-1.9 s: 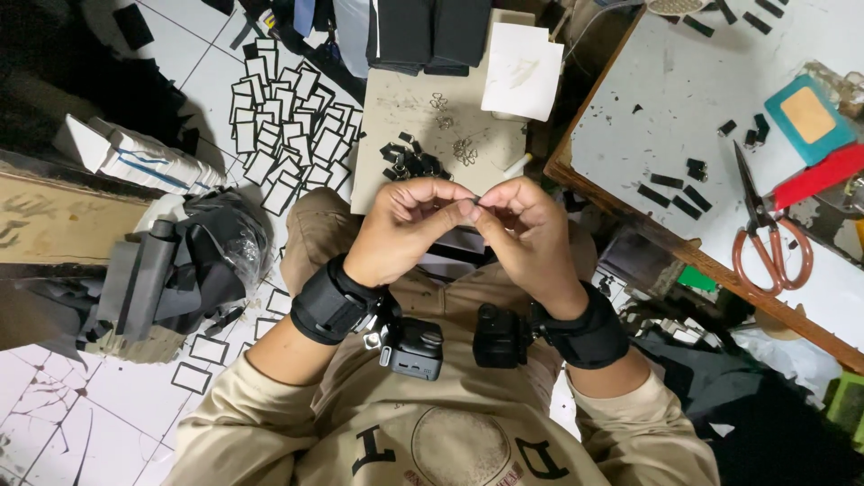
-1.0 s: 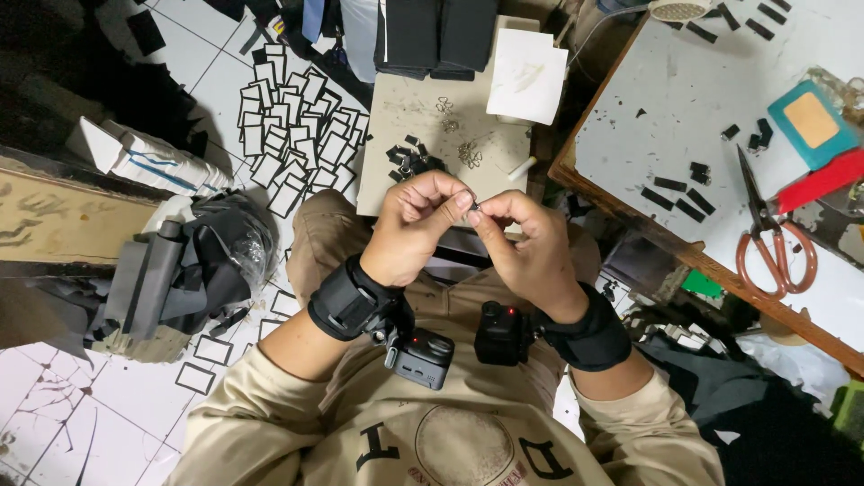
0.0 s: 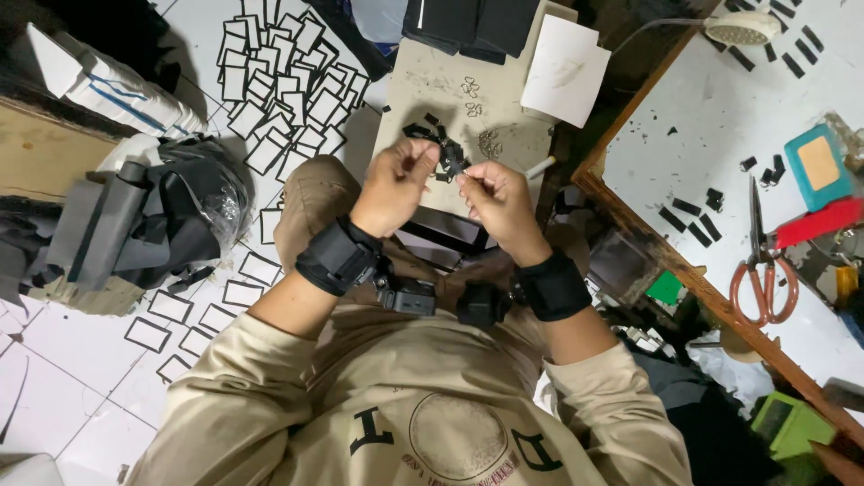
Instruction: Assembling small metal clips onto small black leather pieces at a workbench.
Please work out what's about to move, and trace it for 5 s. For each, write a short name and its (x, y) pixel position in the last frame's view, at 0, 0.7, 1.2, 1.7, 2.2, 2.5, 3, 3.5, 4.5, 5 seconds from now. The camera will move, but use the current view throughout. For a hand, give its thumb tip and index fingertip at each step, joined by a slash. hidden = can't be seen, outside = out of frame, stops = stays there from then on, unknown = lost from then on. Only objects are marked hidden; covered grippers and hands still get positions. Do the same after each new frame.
small black leather strip: (794, 65) (794, 65) (794, 65) (794, 65) (794, 65) (794, 65) (748, 60) (774, 59) (533, 171) (501, 174)
small metal ring clip: hidden hidden hidden hidden hidden hidden hidden (467, 159) (493, 162) (483, 166)
left hand: (437, 155)/(439, 153) (403, 153)/(399, 164) (450, 171)/(449, 175) (442, 156)/(436, 156) (441, 148)/(441, 146) (454, 160)/(443, 151) (446, 163)/(440, 158) (466, 163)/(461, 160) (479, 166)/(488, 153) (483, 177)/(486, 170)
right hand: (462, 178)/(461, 180) (519, 149)/(529, 155) (816, 94)/(812, 95) (753, 87)/(761, 62) (751, 95)/(758, 87) (738, 88)/(755, 86) (723, 97)/(729, 92) (747, 90)/(758, 85) (512, 183)/(512, 176) (499, 180)/(496, 174)

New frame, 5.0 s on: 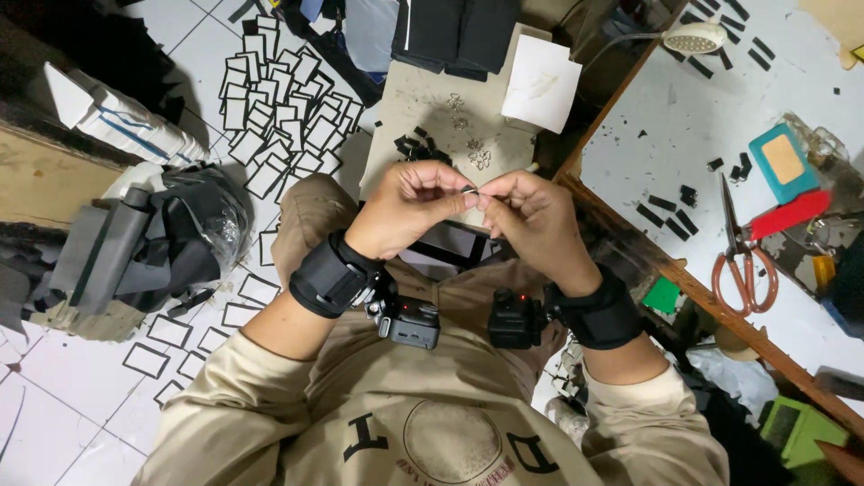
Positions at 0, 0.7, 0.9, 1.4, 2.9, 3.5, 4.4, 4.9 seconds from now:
small black leather strip: (470, 192) (481, 189) (490, 194) (492, 194) (478, 193) (483, 202) (486, 206) (491, 203)
left hand: (468, 201)/(471, 194) (472, 189)/(472, 200) (472, 182)/(473, 195) (474, 181)/(476, 193) (471, 202)/(478, 189) (473, 205)/(483, 200) (478, 212)/(488, 207) (483, 213)/(490, 207)
right hand: (484, 203)/(482, 198) (485, 195)/(484, 186) (473, 201)/(479, 181) (477, 200)/(481, 187) (486, 210)/(491, 202) (490, 214)/(493, 211) stops

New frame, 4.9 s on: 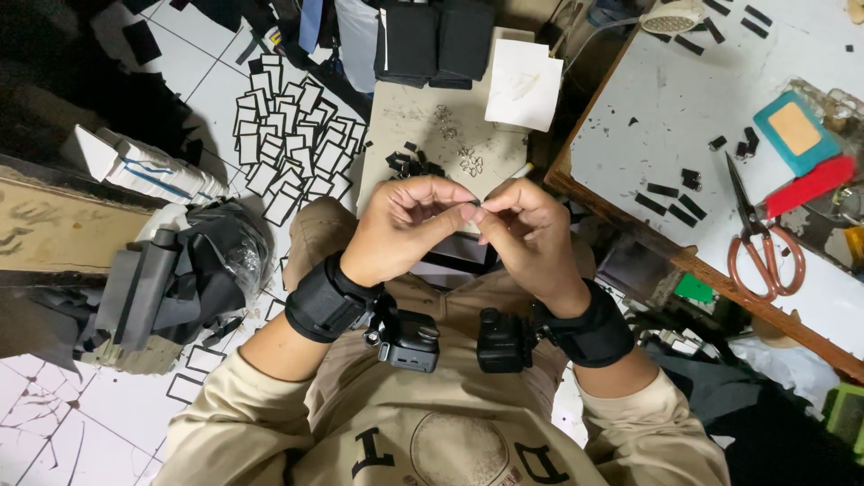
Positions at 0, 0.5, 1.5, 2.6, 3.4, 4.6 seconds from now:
small black leather strip: (478, 204) (476, 202) (476, 205) (470, 199) (464, 197) (436, 145)
left hand: (467, 214)/(474, 207) (463, 212)/(470, 203) (463, 208)/(467, 206) (458, 199)/(459, 203) (455, 200)/(455, 204) (356, 185)/(359, 193)
right hand: (480, 215)/(485, 212) (479, 217)/(483, 206) (479, 220)/(483, 214) (479, 207)/(478, 211) (472, 199)/(471, 205) (502, 141)/(511, 145)

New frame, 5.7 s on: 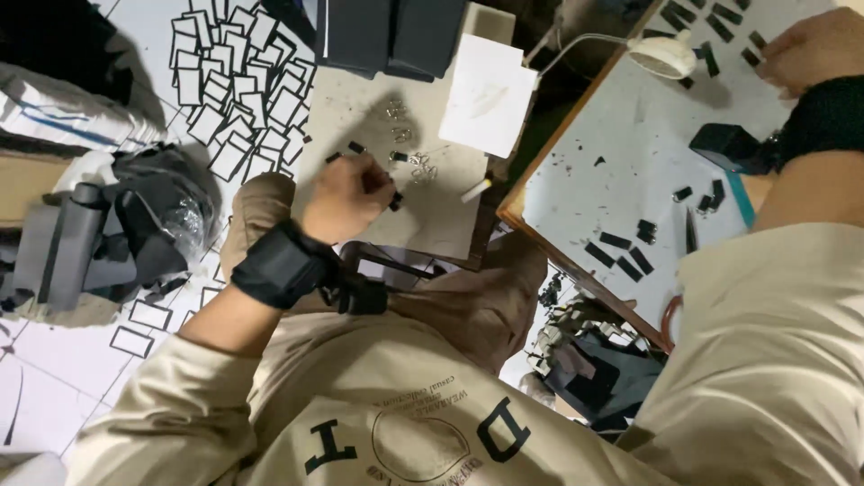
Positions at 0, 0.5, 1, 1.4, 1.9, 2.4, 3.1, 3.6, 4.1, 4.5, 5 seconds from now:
small black leather strip: (752, 58) (787, 42) (811, 32) (757, 115) (451, 248) (434, 246) (429, 264) (442, 265) (433, 263) (425, 252) (433, 262)
small metal ring clip: hidden hidden hidden hidden (438, 232) (424, 241) (426, 265) (429, 261) (428, 260) hidden hidden
left hand: (391, 189)/(383, 190) (404, 155)/(411, 152) (412, 154)/(408, 163) (411, 173)/(403, 170) (420, 234)/(425, 231) (415, 253)/(414, 249) (415, 271)/(425, 262) (413, 259)/(424, 259) (413, 257)/(415, 256) (416, 258)/(421, 247) (418, 272)/(431, 263)

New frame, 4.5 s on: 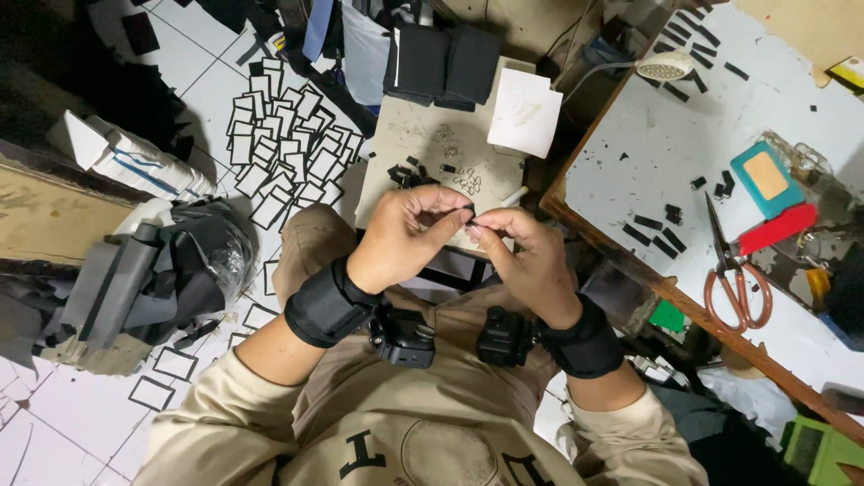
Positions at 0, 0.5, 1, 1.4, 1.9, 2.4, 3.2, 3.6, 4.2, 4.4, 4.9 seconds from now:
small black leather strip: (470, 213) (478, 217) (479, 218) (479, 220) (482, 218) (476, 221) (478, 222) (470, 216) (441, 212) (446, 200) hidden
left hand: (463, 216)/(466, 209) (467, 222)/(476, 218) (470, 225)/(479, 221) (469, 226)/(480, 222) (476, 228)/(480, 225) (463, 218)/(470, 219) (470, 220)/(470, 225) (464, 214)/(462, 221) (369, 204)/(367, 198) (365, 205)/(364, 202) (368, 185)/(365, 199)
right hand: (478, 233)/(481, 223) (483, 231)/(488, 226) (485, 231)/(489, 228) (485, 232)/(488, 229) (484, 231)/(488, 227) (479, 237)/(481, 234) (481, 236)/(483, 236) (473, 225)/(475, 226) (443, 215)/(446, 217) (446, 202)/(447, 200) (518, 202)/(518, 199)

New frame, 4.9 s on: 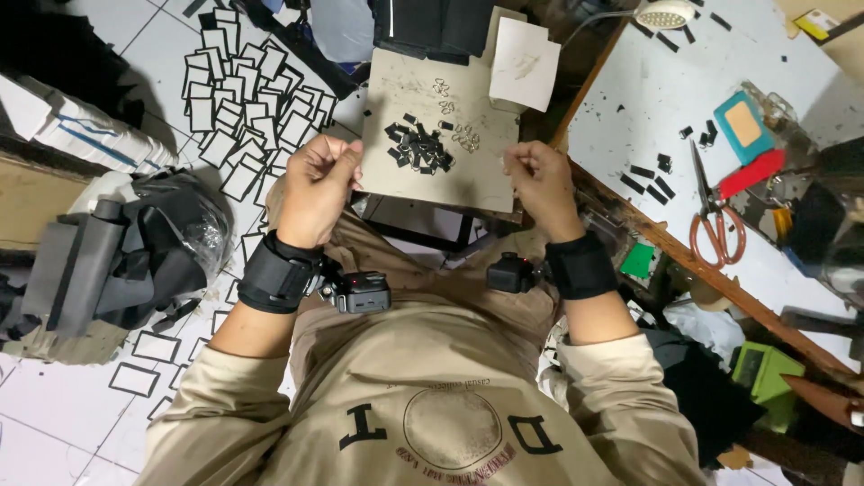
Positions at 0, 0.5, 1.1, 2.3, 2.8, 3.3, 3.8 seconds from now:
small black leather strip: (721, 22) (721, 22) (721, 22) (721, 22) (747, 18) (765, 16) (563, 71)
small metal ring clip: hidden hidden hidden hidden hidden (453, 112) (513, 81)
left hand: (357, 148)/(355, 163) (354, 130)/(352, 149) (414, 130)/(407, 133) (429, 155)/(425, 160) (432, 162)/(433, 162) (448, 112)/(450, 109) (501, 81)/(511, 74)
right hand: (509, 160)/(508, 157) (605, 130)/(603, 126) (727, 58)/(733, 62) unknown

